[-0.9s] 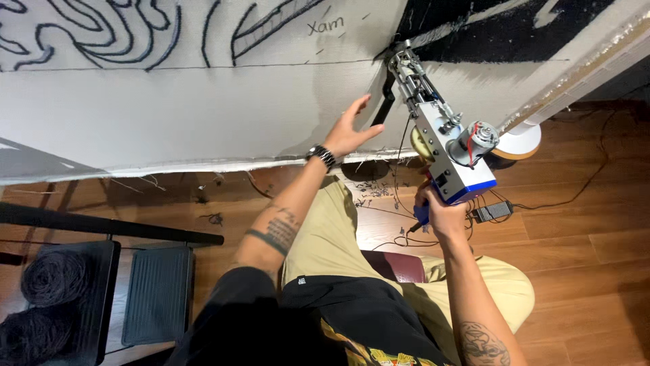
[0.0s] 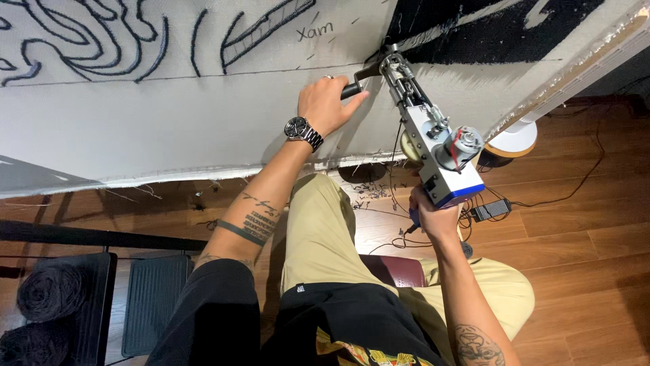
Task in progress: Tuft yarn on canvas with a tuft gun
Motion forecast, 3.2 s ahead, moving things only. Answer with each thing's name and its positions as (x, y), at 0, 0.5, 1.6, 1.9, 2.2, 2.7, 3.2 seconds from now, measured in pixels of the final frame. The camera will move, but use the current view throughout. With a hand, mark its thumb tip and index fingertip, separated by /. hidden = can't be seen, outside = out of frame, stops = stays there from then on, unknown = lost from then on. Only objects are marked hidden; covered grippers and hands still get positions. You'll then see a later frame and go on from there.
silver and blue tufting gun: (431, 140) (431, 134) (438, 122) (442, 115) (445, 109) (452, 102) (467, 98)
left hand: (365, 96)/(342, 98) (363, 94)/(346, 93) (363, 81)/(344, 76) (364, 74)/(343, 69) (367, 65)/(344, 64) (371, 51)/(343, 54) (378, 43)/(350, 43)
right hand: (413, 192)/(409, 202) (412, 188)/(411, 202) (420, 187)/(415, 180) (422, 181)/(417, 174) (424, 178)/(421, 168) (435, 173)/(435, 153) (443, 175)/(446, 150)

